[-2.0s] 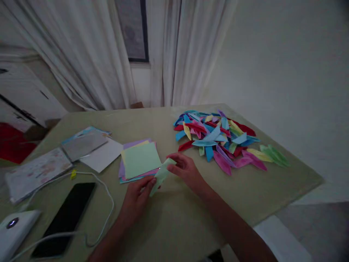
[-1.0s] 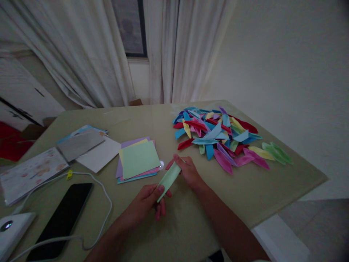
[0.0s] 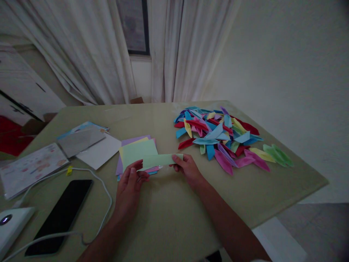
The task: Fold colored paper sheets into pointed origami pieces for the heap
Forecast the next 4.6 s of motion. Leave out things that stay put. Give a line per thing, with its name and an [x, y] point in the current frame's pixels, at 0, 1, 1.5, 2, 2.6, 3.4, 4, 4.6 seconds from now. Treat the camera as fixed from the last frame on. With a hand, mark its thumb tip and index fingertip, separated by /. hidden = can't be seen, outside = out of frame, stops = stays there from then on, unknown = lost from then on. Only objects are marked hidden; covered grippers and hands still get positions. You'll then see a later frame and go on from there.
light green origami paper: [160, 161] [161, 168] [160, 169] [164, 169] [167, 173] [167, 170] stops
left hand: [134, 166]/[139, 162] [150, 175]/[146, 166] [145, 176]/[150, 176] [158, 190]/[165, 181] [157, 190]/[163, 180] [158, 193]/[163, 186] [160, 194]/[163, 190] [161, 194]/[164, 190]
right hand: [173, 154]/[172, 162] [170, 163]/[173, 160] [168, 160]/[168, 159] [181, 157]/[175, 149] [167, 188]/[169, 186] [167, 185]/[169, 184] stops

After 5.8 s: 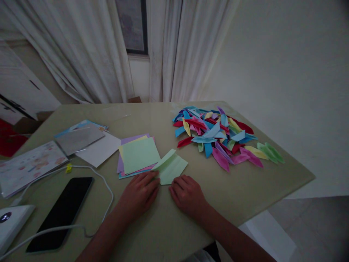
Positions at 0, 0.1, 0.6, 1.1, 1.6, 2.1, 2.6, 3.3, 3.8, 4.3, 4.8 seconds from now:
light green origami paper: [170, 168] [170, 168] [165, 169] [167, 174] [162, 171] [158, 167] [158, 168] [156, 169] [156, 169] [156, 170] [157, 176]
left hand: [156, 188]/[161, 183] [154, 185]/[158, 179] [156, 185]/[157, 184] [163, 192]/[165, 190] [157, 185]/[164, 181] [159, 183]/[159, 183] [159, 182]/[160, 179] [159, 188]/[161, 183] [159, 189]/[161, 183] [157, 190]/[162, 183] [163, 194]/[167, 188]
right hand: [170, 187]/[172, 188] [171, 186]/[175, 188] [172, 185]/[173, 181] [181, 177]/[177, 174] [171, 189]/[169, 183] [164, 184]/[163, 182] [168, 181]/[165, 182] [175, 183]/[168, 184] [174, 182]/[168, 182] [170, 185]/[166, 182] [171, 178]/[170, 177]

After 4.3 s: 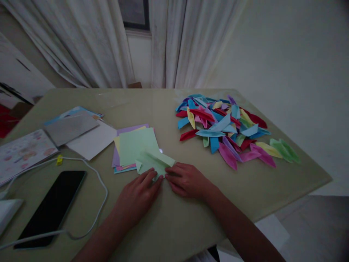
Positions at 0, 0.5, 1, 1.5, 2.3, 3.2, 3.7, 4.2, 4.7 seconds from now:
light green origami paper: [155, 164] [156, 172] [160, 175] [166, 162] [161, 163] [162, 164] [162, 164] [163, 161] [157, 161]
left hand: [156, 186]/[162, 178] [162, 192]/[167, 185] [144, 170]/[145, 164] [151, 180]/[159, 173] [159, 181]/[158, 183] [159, 181]/[157, 182] [155, 181]/[159, 178] [144, 171]/[149, 169] [161, 183]/[160, 179]
right hand: [170, 182]/[166, 178] [171, 174]/[170, 173] [175, 168]/[172, 168] [175, 165]/[171, 156] [167, 188]/[168, 185] [168, 193]/[165, 191] [169, 193]/[169, 193] [171, 177]/[173, 174] [167, 185]/[166, 177]

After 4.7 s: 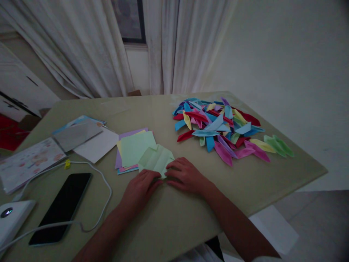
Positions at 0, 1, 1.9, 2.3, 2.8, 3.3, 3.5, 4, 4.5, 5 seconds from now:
light green origami paper: [156, 162] [158, 164] [159, 163] [161, 162] [159, 158] [160, 166] [161, 168] [163, 166] [163, 168] [163, 171]
left hand: [161, 181]/[161, 178] [158, 191]/[159, 190] [159, 188]/[159, 190] [157, 180]/[160, 181] [147, 165]/[147, 167] [146, 166]/[147, 167] [152, 170]/[148, 169] [151, 168]/[152, 166] [151, 169]/[152, 172] [159, 173]/[156, 185]
right hand: [167, 183]/[165, 176] [162, 180]/[165, 177] [169, 190]/[166, 186] [182, 165]/[175, 160] [169, 153]/[170, 154] [167, 156]/[169, 157] [167, 160]/[169, 157] [169, 160]/[171, 160] [170, 157]/[171, 156] [170, 157]/[169, 157]

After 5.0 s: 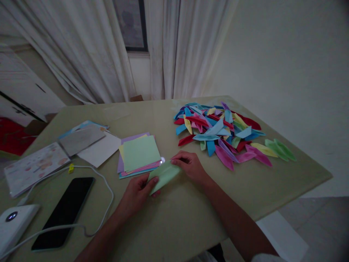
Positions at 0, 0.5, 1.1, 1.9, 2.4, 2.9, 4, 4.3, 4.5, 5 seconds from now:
light green origami paper: [164, 175] [162, 170] [163, 169] [162, 161] [160, 160] [160, 161] [162, 163] stops
left hand: [160, 178]/[157, 189] [156, 174]/[155, 183] [158, 176]/[158, 179] [148, 172]/[148, 170] [146, 168]/[148, 168] [148, 170]/[148, 165] [151, 171]/[148, 171] [149, 170]/[144, 167] [148, 170]/[144, 163] [154, 177]/[149, 165]
right hand: [171, 162]/[170, 161] [170, 159]/[171, 162] [188, 143]/[175, 155] [175, 154]/[179, 152] [175, 158]/[176, 153] [174, 162]/[172, 160] [175, 157]/[177, 163] [175, 156]/[177, 160] [175, 157]/[179, 158] [175, 156]/[179, 154]

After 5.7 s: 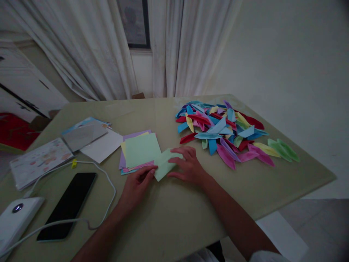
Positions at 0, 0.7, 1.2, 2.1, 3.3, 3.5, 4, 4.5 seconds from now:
light green origami paper: [166, 163] [167, 163] [167, 164] [167, 164] [169, 165] [169, 165] [172, 178] [173, 189]
left hand: [155, 170]/[157, 168] [156, 175]/[159, 171] [155, 176]/[160, 175] [161, 179]/[160, 175] [160, 179]/[160, 176] [160, 179]/[160, 176] [170, 191]/[168, 191] [164, 179]/[162, 175]
right hand: [167, 176]/[169, 162] [163, 183]/[164, 181] [166, 183]/[164, 184] [165, 179]/[168, 176] [168, 196]/[165, 179] [171, 194]/[171, 177] [177, 167]/[179, 160] [171, 170]/[171, 157]

